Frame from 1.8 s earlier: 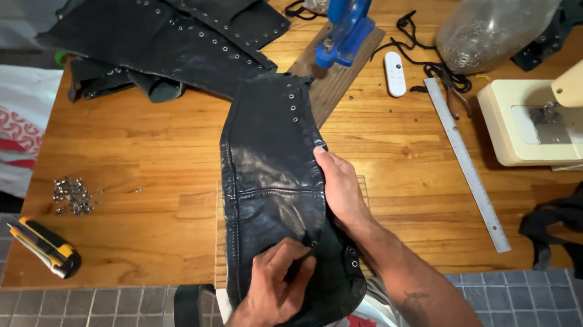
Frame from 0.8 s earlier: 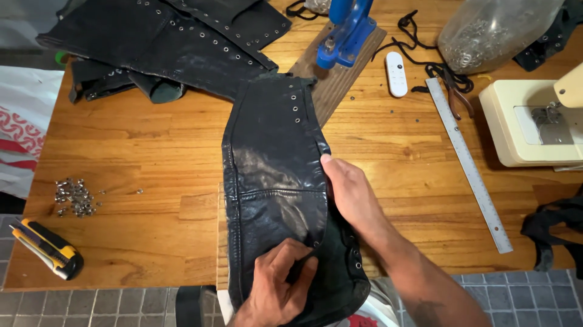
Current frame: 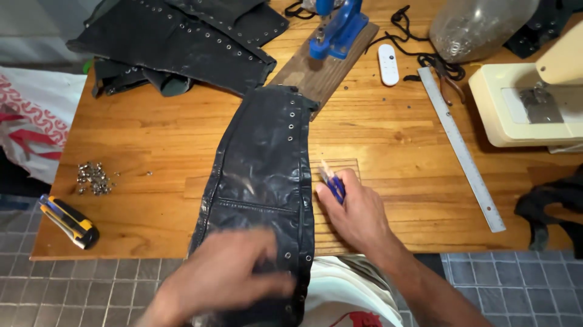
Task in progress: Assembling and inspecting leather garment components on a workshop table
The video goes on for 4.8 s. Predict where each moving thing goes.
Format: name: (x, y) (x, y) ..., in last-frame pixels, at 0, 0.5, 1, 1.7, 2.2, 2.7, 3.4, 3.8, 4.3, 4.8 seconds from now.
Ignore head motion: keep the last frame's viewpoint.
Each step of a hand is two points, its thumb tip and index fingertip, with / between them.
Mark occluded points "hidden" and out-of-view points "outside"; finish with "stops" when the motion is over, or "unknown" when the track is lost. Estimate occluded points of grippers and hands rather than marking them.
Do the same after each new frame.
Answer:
black leather sleeve panel with eyelets and zipper: (259, 204) (264, 194) (262, 185) (260, 179) (260, 180) (261, 179) (262, 179) (262, 179) (262, 180) (259, 205)
blue thread snips: (333, 184) (338, 188) (309, 172) (304, 171) hidden hidden hidden hidden (305, 177) (315, 203)
left hand: (294, 279)/(265, 262) (307, 187)/(289, 166) (295, 176)/(286, 175) (288, 173)/(278, 179) (288, 172)/(277, 182) (288, 174)/(277, 184) (290, 173)/(277, 184) (290, 173)/(278, 184) (284, 171)/(282, 175) (260, 168)/(262, 176)
right hand: (320, 187)/(337, 189) (336, 195)/(340, 182) (304, 176)/(311, 165) (303, 176)/(310, 167) (310, 184)/(311, 173) (309, 184)/(309, 176) (306, 183)/(306, 177) (308, 185)/(308, 177) (310, 180)/(311, 197) (293, 209)/(313, 207)

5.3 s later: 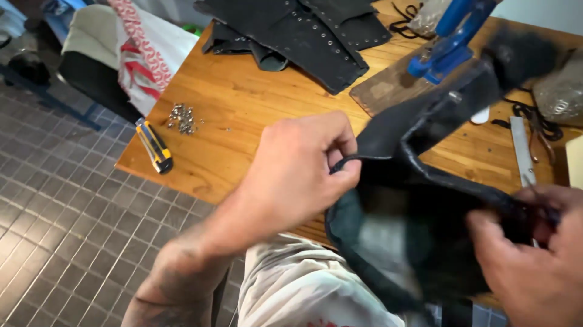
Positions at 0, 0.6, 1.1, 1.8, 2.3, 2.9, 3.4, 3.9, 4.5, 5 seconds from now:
black leather sleeve panel with eyelets and zipper: (428, 186) (380, 223) (374, 209) (386, 213) (384, 205) (388, 203) (389, 202) (381, 200) (392, 204) (391, 199)
blue thread snips: (545, 213) (473, 217) (438, 218) (382, 209) (365, 188) (368, 186) (370, 185) (378, 199) (373, 188) (378, 187)
left hand: (352, 170)/(344, 164) (353, 202)/(355, 200) (347, 208)/(374, 166) (355, 189)/(351, 190) (353, 181)/(351, 192) (358, 185)/(357, 190) (359, 186)/(358, 192) (356, 190)/(357, 191) (361, 190)/(360, 195) (365, 193)/(367, 193)
right hand: (479, 204)/(509, 197) (419, 236)/(437, 219) (424, 230)/(438, 210) (382, 214)/(367, 226) (373, 192)/(363, 215) (372, 194)/(368, 207) (372, 194)/(368, 204) (371, 197)/(374, 200) (379, 193)/(371, 211) (383, 197)/(374, 208)

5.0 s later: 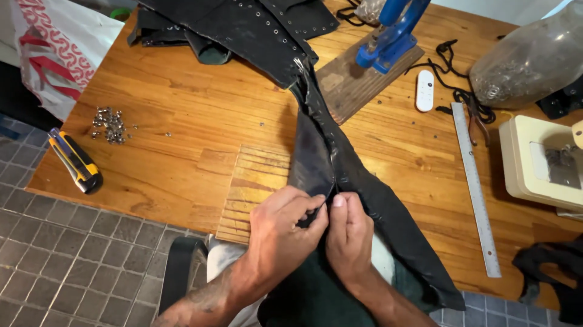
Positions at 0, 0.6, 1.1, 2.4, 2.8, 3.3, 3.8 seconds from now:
black leather sleeve panel with eyelets and zipper: (348, 204) (346, 206) (347, 205) (337, 209) (333, 206) (338, 203) (338, 202)
blue thread snips: (336, 189) (333, 188) (331, 179) hidden (431, 163) (446, 179) hidden
left hand: (322, 200)/(324, 201) (315, 198)/(317, 199) (318, 199)/(319, 200) (278, 190)/(274, 183) (241, 183)/(225, 164) (246, 149)/(231, 126) (243, 158)/(236, 136)
right hand: (341, 200)/(333, 211) (341, 198)/(333, 213) (336, 189)/(334, 201) (376, 167)/(372, 173) (427, 164)/(429, 171) (449, 185)/(456, 173) (419, 177)/(427, 168)

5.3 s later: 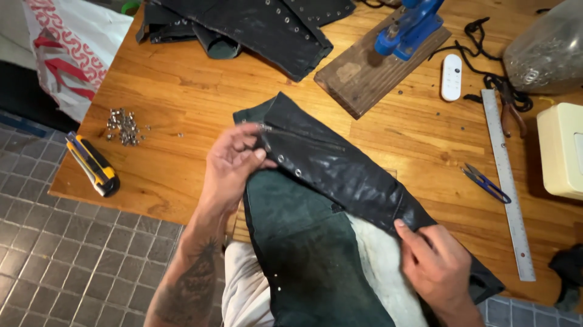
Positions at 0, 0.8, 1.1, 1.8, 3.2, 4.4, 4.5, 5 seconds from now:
black leather sleeve panel with eyelets and zipper: (342, 211) (344, 223) (347, 217) (347, 218) (340, 218) (359, 215) (363, 217) (373, 163)
left hand: (265, 154)/(259, 135) (312, 136)/(312, 124) (316, 128)/(323, 109) (317, 125)/(329, 117) (314, 289)/(291, 285) (258, 192)/(271, 175) (247, 175)/(259, 176) (143, 40)/(162, 19)
right hand: (408, 233)/(397, 224) (327, 143)/(324, 137) (345, 140)/(335, 141) (350, 144)/(341, 142) (321, 285)/(356, 278) (449, 192)/(449, 179) (469, 189)/(475, 178) outside

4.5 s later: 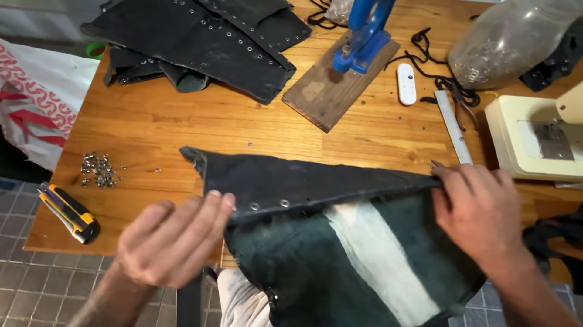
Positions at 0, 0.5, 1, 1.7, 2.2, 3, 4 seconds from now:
black leather sleeve panel with eyelets and zipper: (339, 225) (337, 175) (347, 149) (344, 178) stops
left hand: (221, 203)/(232, 202) (104, 90)/(120, 70) (129, 179)/(144, 169) (216, 222)/(226, 209) (223, 220)/(240, 220) (267, 255)/(275, 230) (307, 235)/(309, 226)
right hand: (433, 184)/(436, 173) (567, 113)/(546, 63) (536, 204)/(521, 165) (394, 242)/(365, 210) (322, 222)/(310, 218) (274, 260)/(280, 227) (316, 224)/(320, 223)

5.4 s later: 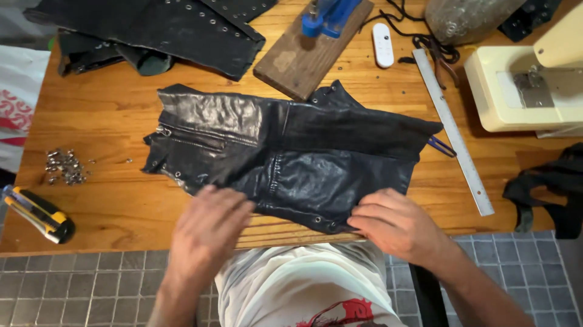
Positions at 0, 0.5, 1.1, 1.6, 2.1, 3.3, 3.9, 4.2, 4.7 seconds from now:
black leather sleeve panel with eyelets and zipper: (287, 156) (288, 160) (292, 156) (295, 150) (293, 149) (290, 146) (287, 146) stops
left hand: (250, 217)/(252, 207) (285, 231)/(281, 212) (337, 247)/(328, 222) (332, 218)/(335, 212) (334, 217)/(338, 217) (331, 227)/(327, 224) (334, 225)/(331, 223) (331, 227)/(326, 224) (332, 231)/(325, 227)
right hand: (353, 228)/(352, 221) (384, 240)/(367, 238) (357, 248)/(362, 236) (364, 208)/(357, 213) (341, 210)/(342, 212) (340, 197)/(345, 209) (356, 196)/(365, 209) (354, 196)/(360, 206) (352, 196)/(365, 206)

